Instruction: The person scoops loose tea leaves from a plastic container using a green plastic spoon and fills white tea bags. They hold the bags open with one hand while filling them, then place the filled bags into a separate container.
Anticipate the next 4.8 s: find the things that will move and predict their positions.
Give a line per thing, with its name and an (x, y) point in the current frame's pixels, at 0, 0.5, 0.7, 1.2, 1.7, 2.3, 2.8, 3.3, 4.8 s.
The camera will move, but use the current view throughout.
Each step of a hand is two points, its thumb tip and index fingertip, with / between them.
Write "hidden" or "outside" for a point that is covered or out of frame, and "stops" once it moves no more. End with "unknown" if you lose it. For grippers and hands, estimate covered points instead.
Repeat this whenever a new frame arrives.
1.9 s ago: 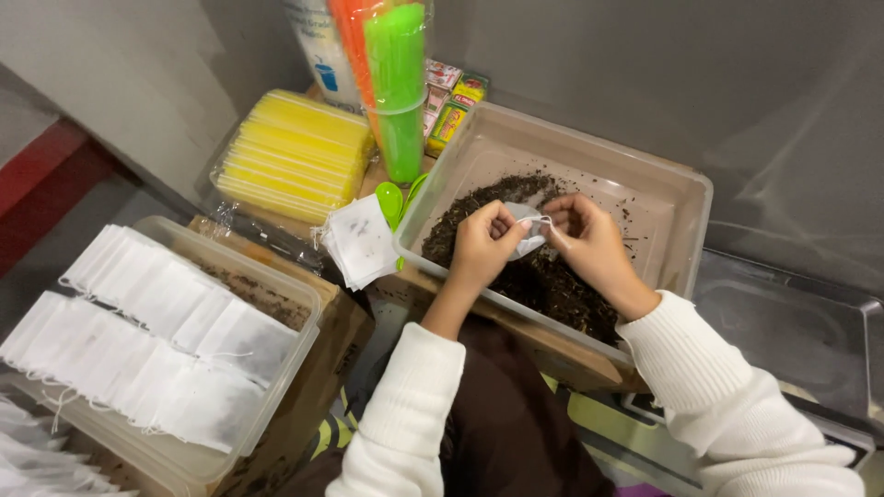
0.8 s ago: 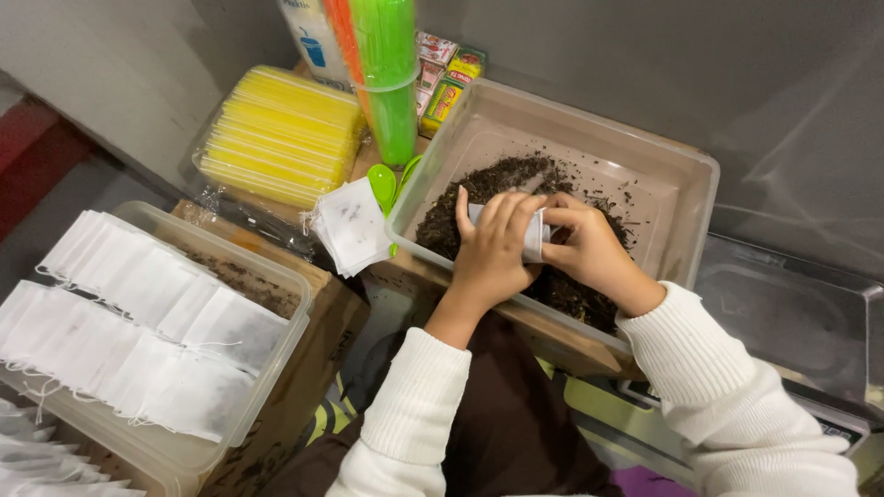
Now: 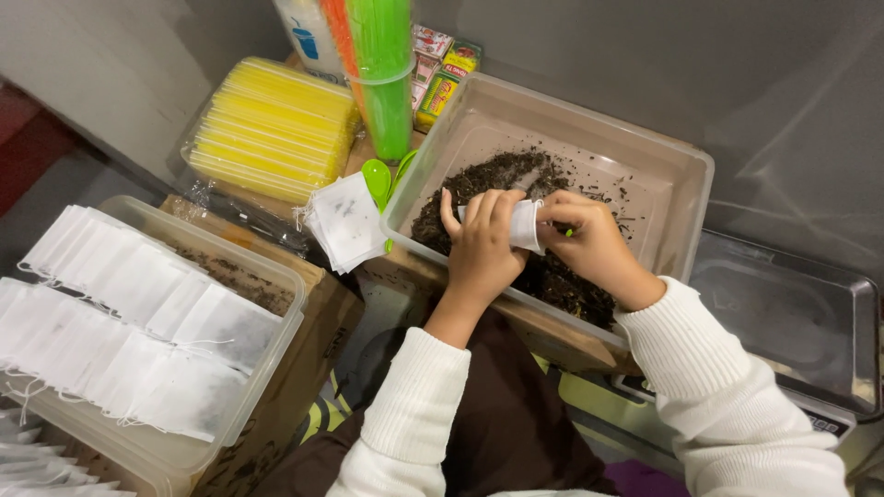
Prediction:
white drawstring tea bag: (521, 225) (520, 223) (514, 228) (506, 218) stops
green plastic spoon: (569, 233) (569, 233) (569, 233) (601, 258) (617, 192) (582, 232) (585, 204) (547, 199) (576, 223)
left hand: (515, 238)/(520, 198) (494, 244)/(513, 175) (507, 230)/(513, 212) (518, 225)/(503, 197) (513, 222)/(497, 201) (517, 232)/(499, 202) (511, 239)/(507, 201) (512, 240)/(497, 188) (504, 234)/(491, 181)
right hand: (536, 225)/(521, 219) (536, 235)/(525, 213) (537, 217)/(529, 213) (620, 276)/(654, 293) (655, 192)/(645, 184) (611, 215)/(596, 220) (636, 177)/(619, 181) (576, 208)/(565, 201) (619, 193)/(604, 202)

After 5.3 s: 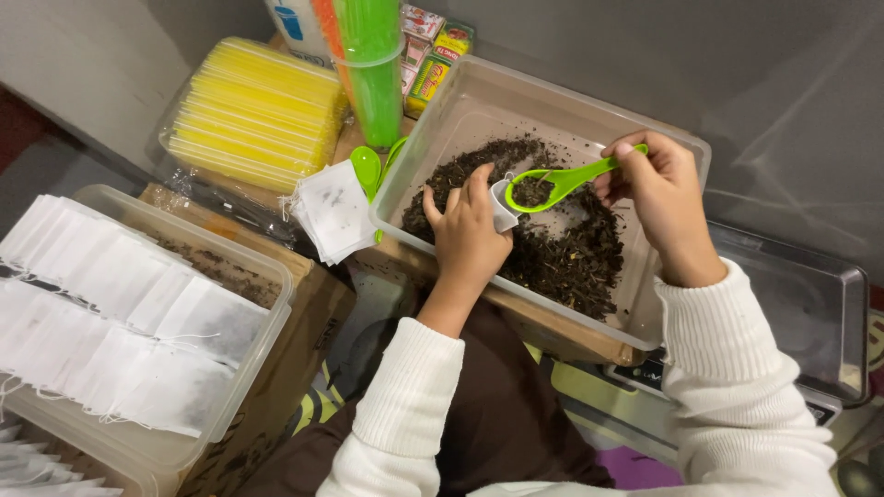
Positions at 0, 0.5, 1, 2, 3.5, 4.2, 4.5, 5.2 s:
green plastic spoon: (569, 178) (528, 185) (593, 172) (563, 223) (554, 172) (547, 172) (546, 175) (560, 180)
left hand: (499, 225)/(489, 169) (497, 224)/(483, 167) (500, 223)/(480, 166) (502, 218)/(473, 163) (509, 226)/(492, 176) (508, 220)/(493, 180) (509, 212)/(492, 180) (510, 228)/(506, 190)
right hand: (621, 146)/(605, 152) (556, 194)/(542, 187) (640, 162)/(632, 166) (585, 203)/(574, 206) (594, 144)/(574, 149) (587, 160)/(566, 158) (581, 197)/(564, 187) (537, 194)/(533, 191)

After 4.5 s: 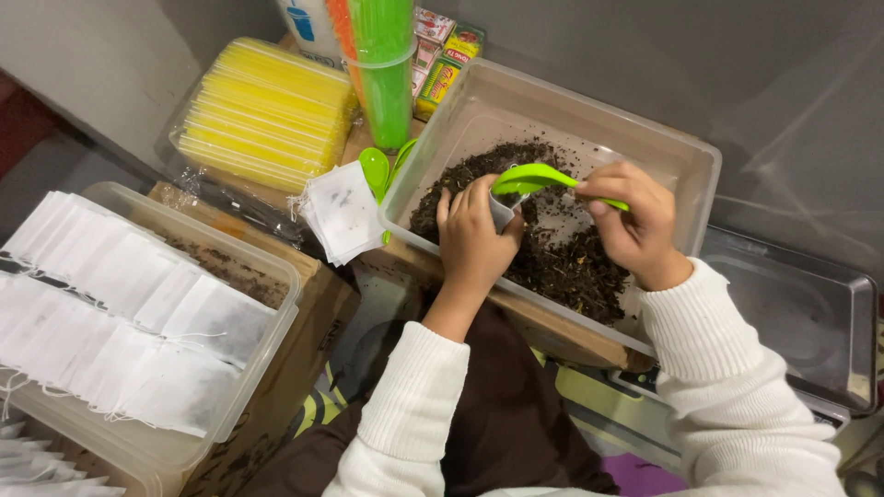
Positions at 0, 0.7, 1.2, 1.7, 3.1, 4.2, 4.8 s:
white drawstring tea bag: (501, 213) (519, 210) (520, 214) (482, 192) (505, 203) (499, 196) (512, 199)
green plastic spoon: (555, 177) (567, 183) (585, 182) (571, 191) (572, 188) (580, 188) (576, 250)
left hand: (516, 214)/(500, 181) (516, 230)/(513, 193) (523, 229)/(516, 196) (493, 204)/(481, 173) (505, 230)/(498, 191) (504, 213)/(498, 178) (515, 214)/(514, 210)
right hand: (590, 200)/(573, 189) (544, 197)/(540, 193) (553, 179)/(547, 175) (575, 153)/(562, 148) (616, 132)/(594, 155) (599, 152)/(591, 166) (568, 226)/(566, 219)

